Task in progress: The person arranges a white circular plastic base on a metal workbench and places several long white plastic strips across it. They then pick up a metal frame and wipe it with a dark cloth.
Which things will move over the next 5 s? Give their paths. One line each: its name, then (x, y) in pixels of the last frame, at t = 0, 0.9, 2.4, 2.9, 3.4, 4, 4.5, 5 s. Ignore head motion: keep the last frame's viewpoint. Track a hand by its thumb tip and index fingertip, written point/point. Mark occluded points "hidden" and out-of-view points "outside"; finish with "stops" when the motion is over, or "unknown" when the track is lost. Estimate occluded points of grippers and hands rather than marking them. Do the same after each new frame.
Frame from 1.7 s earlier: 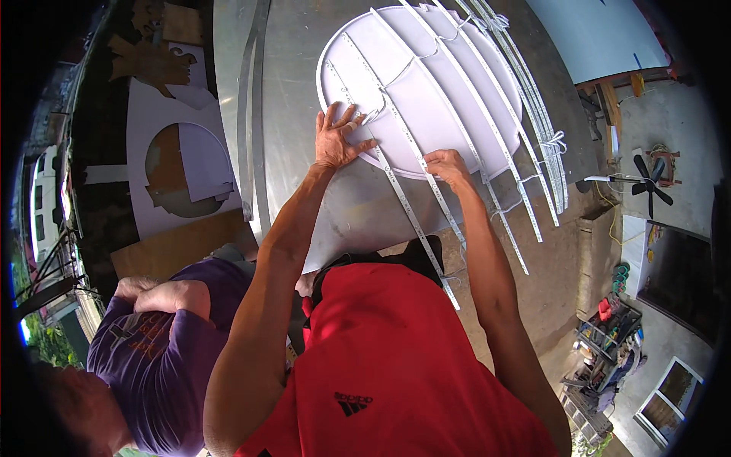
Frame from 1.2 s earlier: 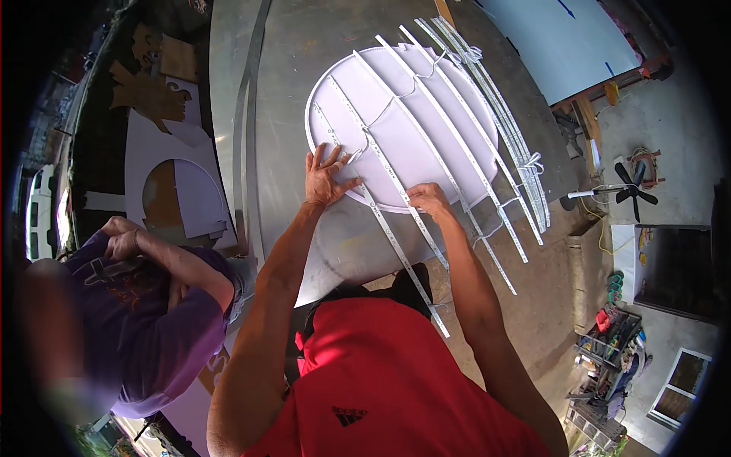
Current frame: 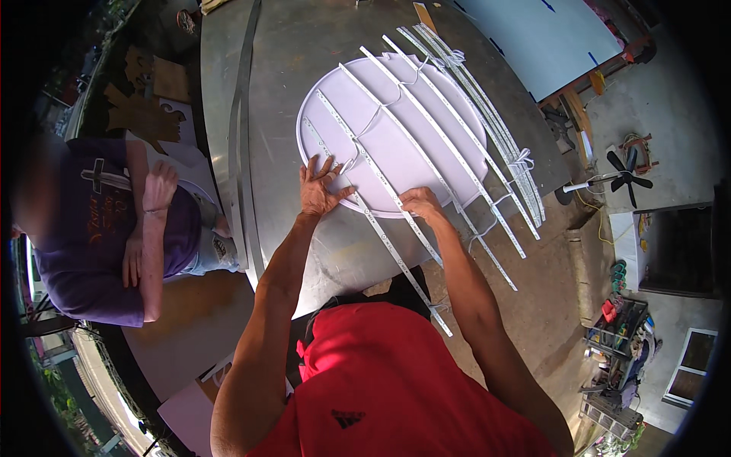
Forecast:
long white plastic strip: (385, 183) (386, 186) (397, 187) (397, 187) (397, 187) (397, 187) (393, 186) (399, 187)
right hand: (404, 208)/(401, 201) (403, 207)/(401, 201) (461, 156)/(471, 146) (462, 154)/(474, 148) (441, 164)/(446, 146) (433, 172)/(440, 154) (412, 205)/(413, 190) (421, 198)/(420, 194)

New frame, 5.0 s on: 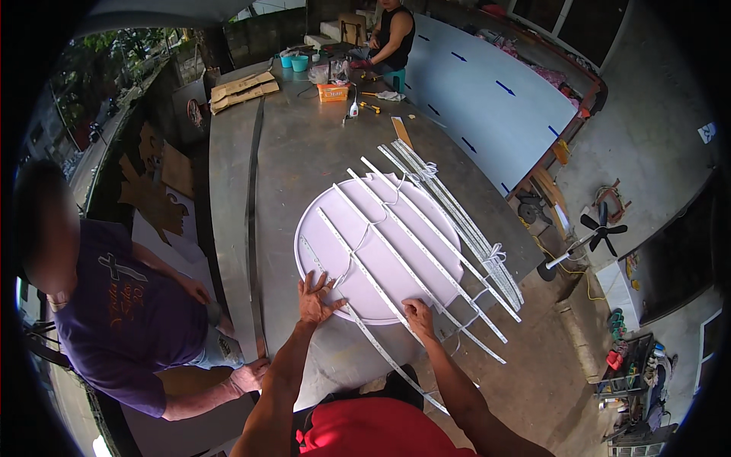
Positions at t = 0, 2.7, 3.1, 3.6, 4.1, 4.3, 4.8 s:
right hand: (406, 305)/(405, 301) (669, 304)/(665, 265) (661, 325)/(660, 297) (648, 338)/(646, 315) (638, 352)/(637, 332) (637, 350)/(636, 330) (645, 321)/(643, 300)

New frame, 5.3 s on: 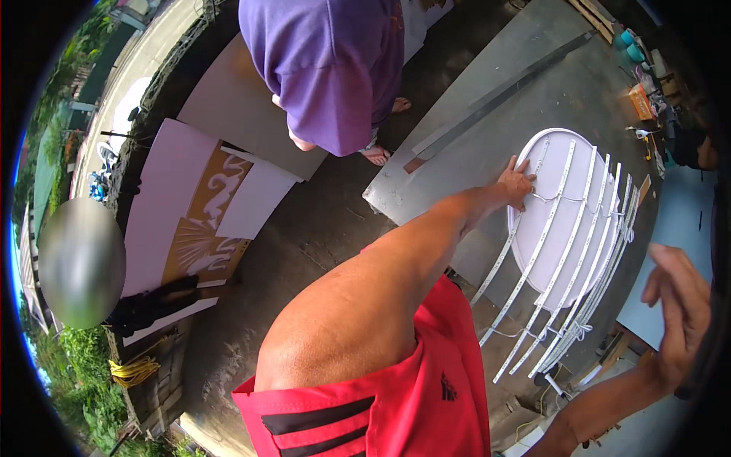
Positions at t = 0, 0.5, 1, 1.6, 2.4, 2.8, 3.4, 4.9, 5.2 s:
long white plastic strip: (511, 238) (511, 238) (511, 238) (511, 238) (511, 238) (511, 238) (520, 248) (512, 259) (512, 259)
left hand: (521, 211)/(535, 190) (528, 213)/(538, 196) (522, 211)/(535, 191) (509, 208)/(522, 190) (448, 219)/(459, 198) (447, 218)/(459, 197) (448, 216)/(460, 196) (361, 270)/(355, 267) (360, 268)/(358, 265)
right hand: (668, 298)/(665, 251) (393, 236)/(345, 215) (484, 314)/(487, 298) (536, 304)/(546, 283) (527, 282)/(542, 270) (533, 278)/(544, 268) (493, 308)/(497, 302) (406, 354)/(400, 355) (384, 354)/(382, 354)

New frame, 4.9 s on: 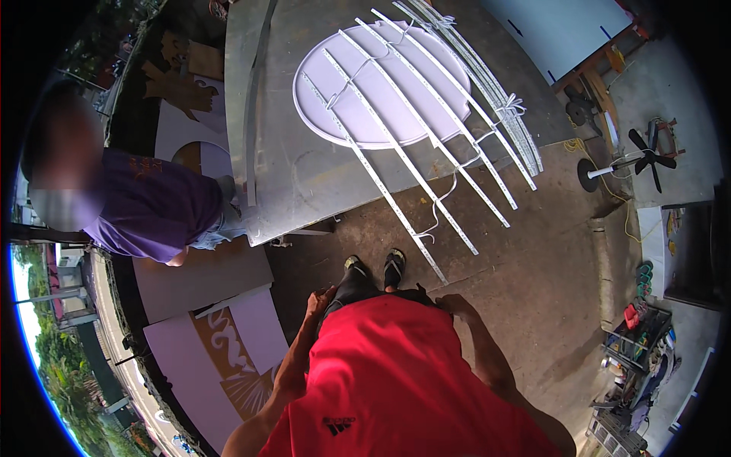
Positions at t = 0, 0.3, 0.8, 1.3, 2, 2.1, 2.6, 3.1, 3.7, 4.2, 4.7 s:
welded metal tube frame: hidden hidden hidden hidden hidden hidden (207, 253) (207, 253) (213, 246) (181, 257) (131, 288)
white board with blue arrow: (206, 278) (206, 278) (206, 278) (206, 278) (167, 275) (169, 271) (177, 262) (192, 257) (219, 238) (213, 235) (198, 244)
left hand: (333, 288)/(333, 291) (337, 288)/(335, 288) (317, 305)/(321, 305) (215, 306)/(212, 307) (187, 297)/(190, 301) (191, 297)/(193, 299) (207, 295)/(204, 295) (208, 256)/(211, 259) (204, 242)/(207, 249) (175, 251)/(177, 256) (123, 281)/(127, 290)
right hand: (437, 302)/(436, 309) (434, 322)/(434, 325) (429, 313)/(431, 313) (391, 312)/(396, 312) (237, 247)/(240, 244) (201, 248)/(205, 242) (150, 265)/(164, 249) (177, 259)/(176, 244) (198, 252)/(202, 234) (191, 242)/(193, 228) (179, 254)/(179, 243)

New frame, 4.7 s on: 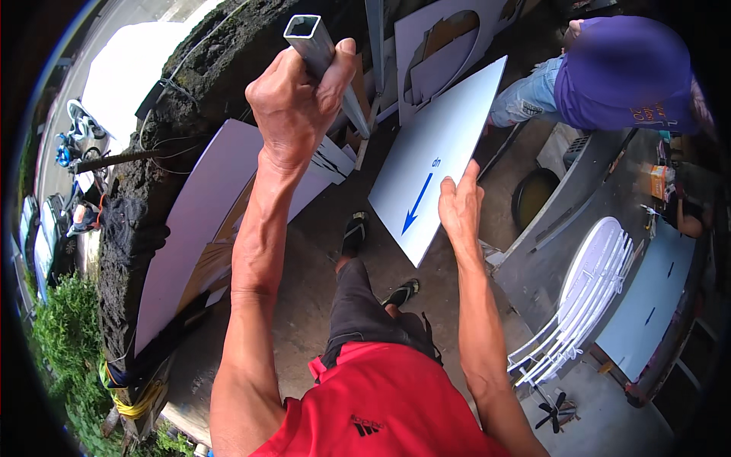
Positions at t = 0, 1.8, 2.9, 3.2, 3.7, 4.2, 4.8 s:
welded metal tube frame: (348, 91) outside (218, 454) (217, 449) (215, 449) (215, 456) outside
dark navy cloth: (154, 348) (154, 348) (146, 324) (147, 320) (149, 334) (151, 357) (145, 412)
white board with blue arrow: (434, 158) (324, 192) stops
left hand: (351, 49)/(319, 69) outside outside stops
right hand: (451, 176)/(463, 163) (237, 359)/(239, 351) (174, 318)/(175, 306) (171, 319)/(170, 312) (174, 335)/(175, 320) (154, 329)/(156, 329) (128, 405)/(131, 409)

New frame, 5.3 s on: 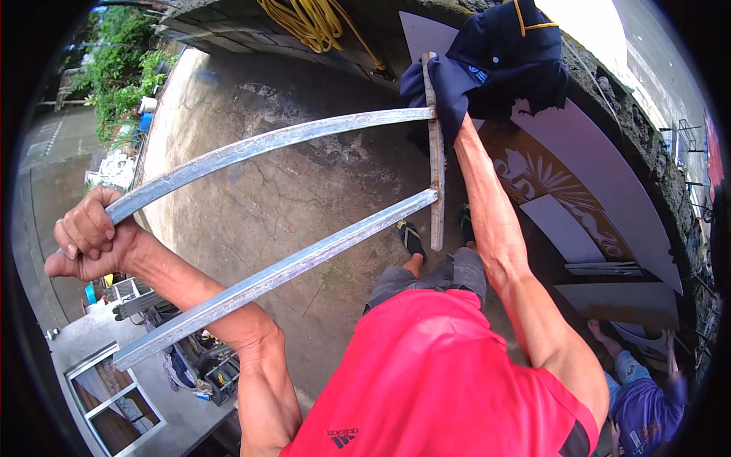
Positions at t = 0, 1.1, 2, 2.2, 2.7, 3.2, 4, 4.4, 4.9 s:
welded metal tube frame: (303, 189) (298, 156) (248, 180) (253, 194) (308, 176) (353, 152) (387, 203) (361, 201) (363, 200)
dark navy cloth: (491, 69) (484, 69) (471, 68) (470, 69) (483, 66) (450, 70) (433, 48) (463, 73) (460, 74)
left hand: (52, 272)/(76, 258) (41, 247)/(59, 237) unknown
right hand: (433, 63)/(424, 76) (426, 108)/(417, 107) (392, 105)/(409, 111) (402, 75)/(418, 89) (423, 79)/(421, 82) (397, 112)/(389, 97) (416, 9)/(405, 6) (480, 42)/(453, 41) (380, 113)/(377, 97)

